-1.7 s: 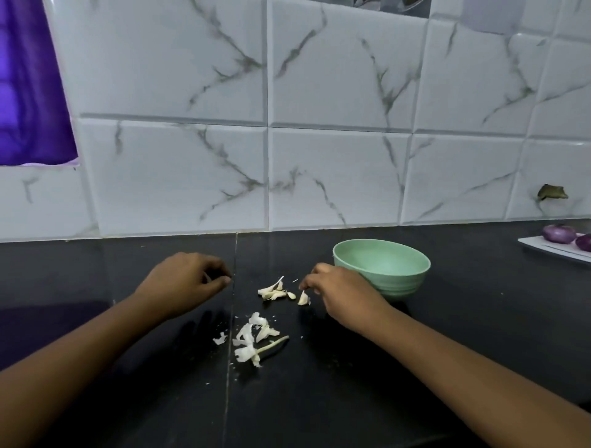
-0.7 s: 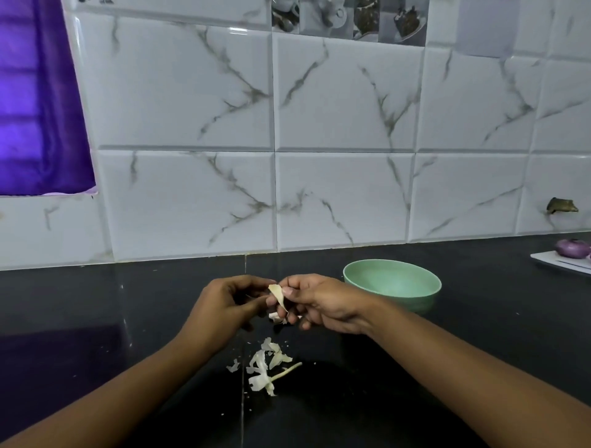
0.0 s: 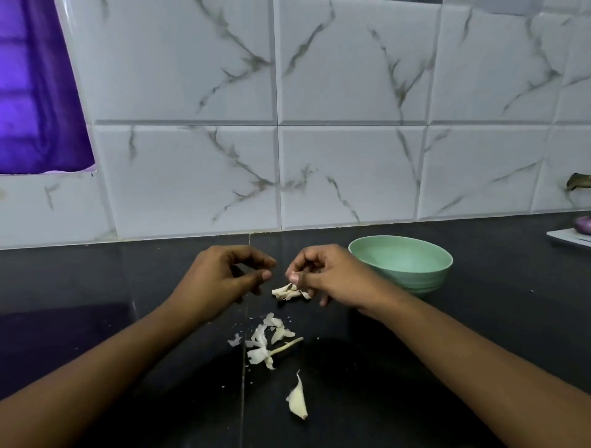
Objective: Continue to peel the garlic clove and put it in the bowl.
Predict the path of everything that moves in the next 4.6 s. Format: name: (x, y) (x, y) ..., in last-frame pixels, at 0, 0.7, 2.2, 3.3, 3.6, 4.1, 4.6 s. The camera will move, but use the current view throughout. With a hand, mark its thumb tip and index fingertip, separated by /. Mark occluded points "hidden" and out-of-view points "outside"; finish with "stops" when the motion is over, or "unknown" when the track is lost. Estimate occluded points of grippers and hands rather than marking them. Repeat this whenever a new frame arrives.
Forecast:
garlic clove: (297, 400) (303, 393) (276, 262) (279, 270) (271, 259) (266, 263) (277, 268)
left hand: (269, 272)/(275, 265) (283, 307)/(286, 304) (278, 273)/(278, 259) (285, 279)/(282, 273) (273, 267)/(273, 257) (261, 268)/(273, 266) (271, 272)/(279, 273)
right hand: (287, 278)/(285, 278) (304, 405)/(280, 391) (280, 262)/(280, 264) (277, 272)/(281, 276) (285, 266)/(287, 273) (279, 311)/(279, 315) (290, 269)/(285, 270)

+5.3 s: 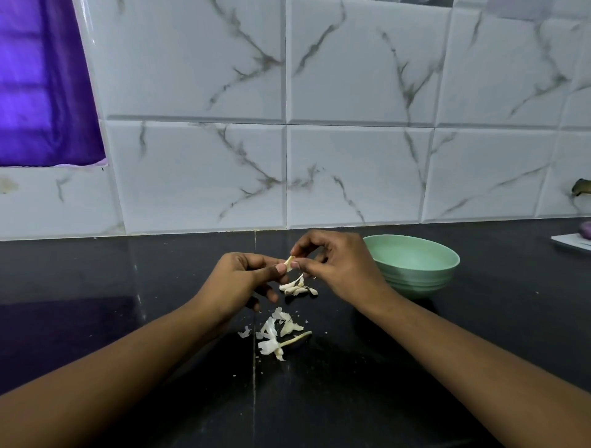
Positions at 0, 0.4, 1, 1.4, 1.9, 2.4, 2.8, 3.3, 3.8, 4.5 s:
garlic clove: (289, 263) (291, 268) (283, 258) (284, 261) (267, 255) (282, 268) (293, 277) (293, 272) (293, 273) (257, 255)
left hand: (285, 266)/(292, 269) (287, 271)/(296, 271) (279, 261)/(288, 261) (282, 264)/(291, 267) (268, 258)/(278, 258) (277, 269)/(281, 269) (288, 275)/(290, 275) (289, 274)/(291, 270) (290, 275)/(291, 267) (255, 254)/(256, 254)
right hand: (290, 263)/(293, 256) (291, 267)/(297, 260) (284, 270)/(288, 267) (286, 280)/(289, 277) (291, 294)/(291, 291) (295, 290)/(300, 287) (298, 274)/(295, 271) (297, 264)/(301, 272) (298, 256)/(303, 265) (278, 299)/(273, 295)

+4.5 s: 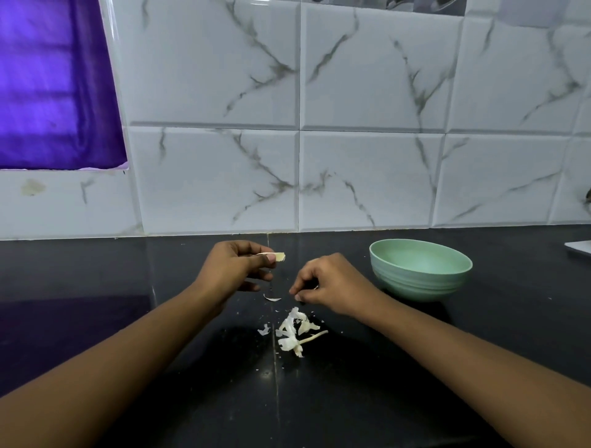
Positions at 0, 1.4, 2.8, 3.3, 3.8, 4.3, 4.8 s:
garlic clove: (275, 257) (302, 270) (300, 270) (304, 267) (292, 261) (298, 266) (300, 264)
left hand: (273, 255)/(275, 255) (304, 276)/(303, 276) (297, 271)/(300, 267) (300, 269)/(306, 266) (289, 261)/(292, 259) (293, 266)/(299, 261) (296, 264)/(299, 261)
right hand: (294, 299)/(290, 295) (304, 279)/(310, 280) (303, 269)/(307, 272) (310, 266)/(315, 266) (318, 274)/(321, 273) (305, 271)/(304, 270) (310, 267)/(309, 269)

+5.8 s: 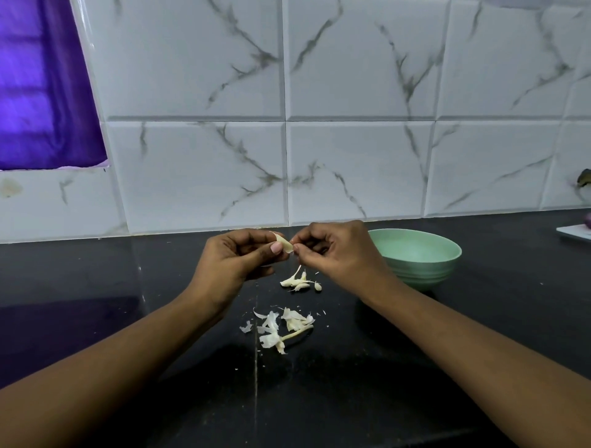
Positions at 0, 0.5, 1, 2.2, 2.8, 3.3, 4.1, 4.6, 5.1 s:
garlic clove: (284, 244) (286, 246) (284, 239) (286, 242) (285, 248) (287, 257) (281, 261) (273, 252) (274, 253)
left hand: (279, 246)/(281, 240) (281, 248)/(281, 242) (277, 246)/(284, 234) (283, 247)/(284, 242) (281, 250)/(289, 245) (281, 255)/(291, 252) (277, 260)/(287, 256) (268, 250)/(274, 244) (269, 250)/(276, 246)
right hand: (295, 247)/(290, 244) (296, 246)/(296, 247) (288, 250)/(290, 241) (298, 244)/(301, 247) (293, 257)/(296, 259) (298, 248)/(301, 252) (314, 252)/(317, 257) (288, 299)/(296, 289) (285, 289)/(295, 283)

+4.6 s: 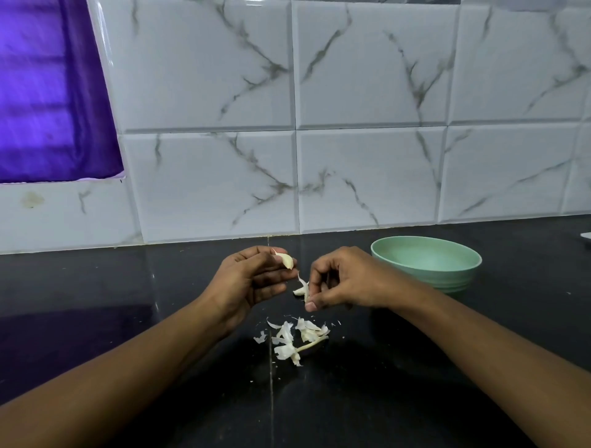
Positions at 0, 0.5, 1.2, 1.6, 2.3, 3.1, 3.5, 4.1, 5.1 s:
garlic clove: (286, 260) (288, 261) (294, 263) (296, 256) (301, 248) (302, 255) (303, 264) (290, 259) (296, 273)
left hand: (281, 259)/(288, 253) (283, 259)/(290, 255) (288, 262)/(293, 257) (291, 259)/(291, 254) (294, 256)/(298, 243) (296, 259)/(295, 238) (307, 271)/(296, 245) (287, 268)/(286, 243) (299, 280)/(292, 261)
right hand: (302, 309)/(311, 299) (300, 298)/(310, 293) (302, 272)/(303, 263) (307, 258)/(304, 254) (314, 245)/(315, 244) (311, 247)/(308, 249) (326, 232)/(328, 236) (309, 295)/(316, 297) (301, 276)/(307, 274)

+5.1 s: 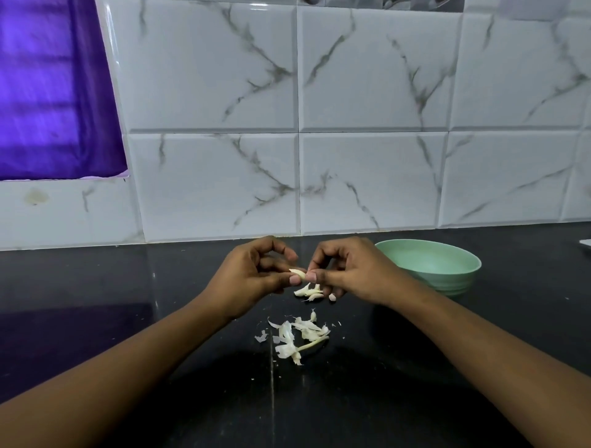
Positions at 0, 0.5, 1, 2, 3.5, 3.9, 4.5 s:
garlic clove: (298, 273) (298, 268) (300, 272) (300, 268) (301, 261) (304, 270) (309, 265)
left hand: (300, 280)/(294, 262) (295, 277)/(294, 256) (299, 277)/(296, 252) (292, 269)/(299, 261) (293, 266)/(294, 257) (298, 276)/(296, 265) (280, 241)/(301, 269)
right hand: (303, 277)/(309, 275) (316, 259)/(313, 248) (302, 278)/(293, 247) (302, 274)/(294, 236) (315, 259)/(315, 248) (313, 271)/(314, 261) (311, 269)/(313, 267)

